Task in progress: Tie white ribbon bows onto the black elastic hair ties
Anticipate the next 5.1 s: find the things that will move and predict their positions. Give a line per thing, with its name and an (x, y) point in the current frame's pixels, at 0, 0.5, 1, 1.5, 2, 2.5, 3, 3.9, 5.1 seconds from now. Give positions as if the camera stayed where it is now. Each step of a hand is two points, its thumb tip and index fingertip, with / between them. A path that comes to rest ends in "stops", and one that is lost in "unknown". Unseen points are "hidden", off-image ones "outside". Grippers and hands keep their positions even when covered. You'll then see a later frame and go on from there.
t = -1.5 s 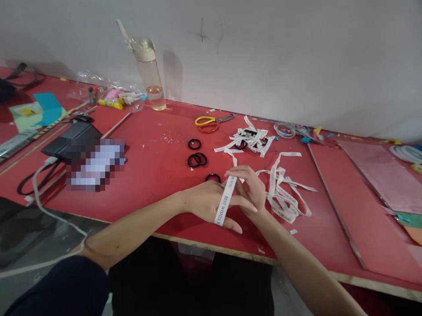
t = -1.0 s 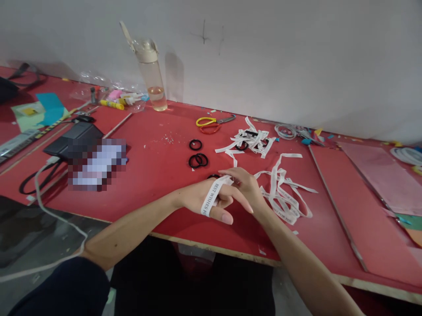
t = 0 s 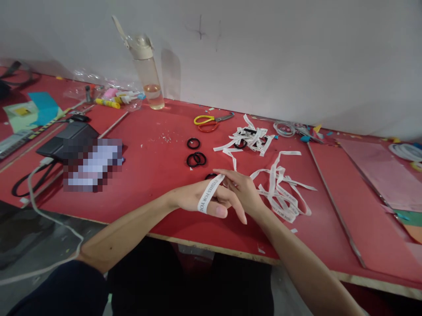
white printed ribbon strip: (210, 191) (206, 191) (209, 190) (213, 189) (204, 169) (200, 168) (215, 171) (214, 171) (213, 194)
left hand: (235, 217)/(241, 230) (236, 217)/(235, 224) (238, 216)/(248, 215) (232, 216)/(248, 211) (221, 161)/(239, 175) (217, 152)/(237, 178) (226, 159)/(237, 173) (222, 156)/(232, 170) (226, 216)/(231, 231)
right hand: (226, 178)/(213, 171) (219, 184)/(211, 171) (229, 175)/(219, 173) (224, 182)/(216, 178) (224, 176)/(221, 185) (223, 181)/(220, 181) (223, 177)/(221, 168) (214, 183)/(222, 191) (214, 203)/(221, 206)

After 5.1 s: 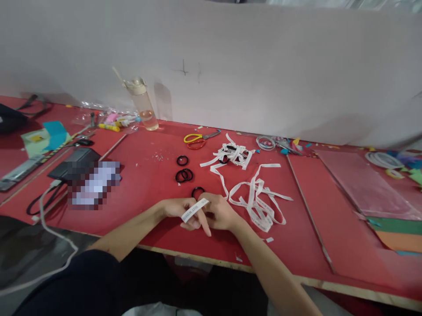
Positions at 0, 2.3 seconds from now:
left hand: (199, 229)/(206, 241) (217, 236)/(223, 227)
right hand: (198, 217)/(204, 219) (175, 277)/(171, 280)

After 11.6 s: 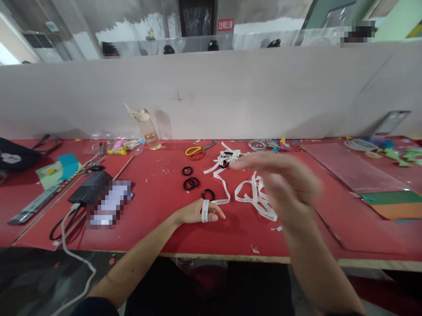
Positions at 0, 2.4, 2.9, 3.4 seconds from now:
white printed ribbon strip: (205, 210) (200, 192) (200, 192) (203, 196)
left hand: (219, 220)/(222, 219) (207, 192)/(216, 199) (207, 193)/(210, 200) (210, 203)/(212, 206)

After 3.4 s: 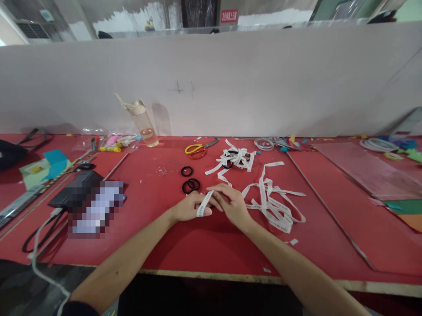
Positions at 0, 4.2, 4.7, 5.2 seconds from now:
white printed ribbon strip: (205, 203) (194, 209) stops
right hand: (214, 191)/(206, 191) (395, 230)/(336, 171) (215, 198)/(205, 195) (204, 207)/(201, 201)

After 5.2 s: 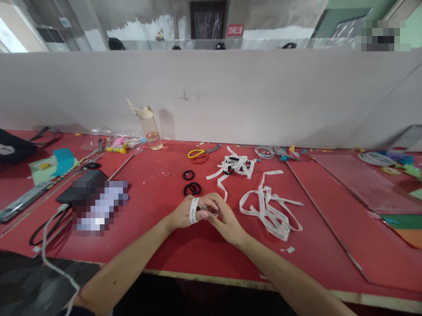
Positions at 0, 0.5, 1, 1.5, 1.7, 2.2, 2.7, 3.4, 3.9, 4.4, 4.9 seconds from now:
white printed ribbon strip: (194, 210) (196, 213) (195, 211) (198, 213) (198, 215) (196, 212) (196, 210) (201, 208) (188, 193) (188, 194) (199, 200)
left hand: (209, 214)/(216, 212) (211, 218)/(216, 215) (209, 217)/(217, 213) (212, 221)/(221, 214) (213, 222)/(221, 215) (211, 220)/(220, 213) (212, 215)/(218, 208) (211, 214)/(222, 206) (190, 177)/(216, 195) (193, 181)/(215, 193) (208, 197)/(213, 190)

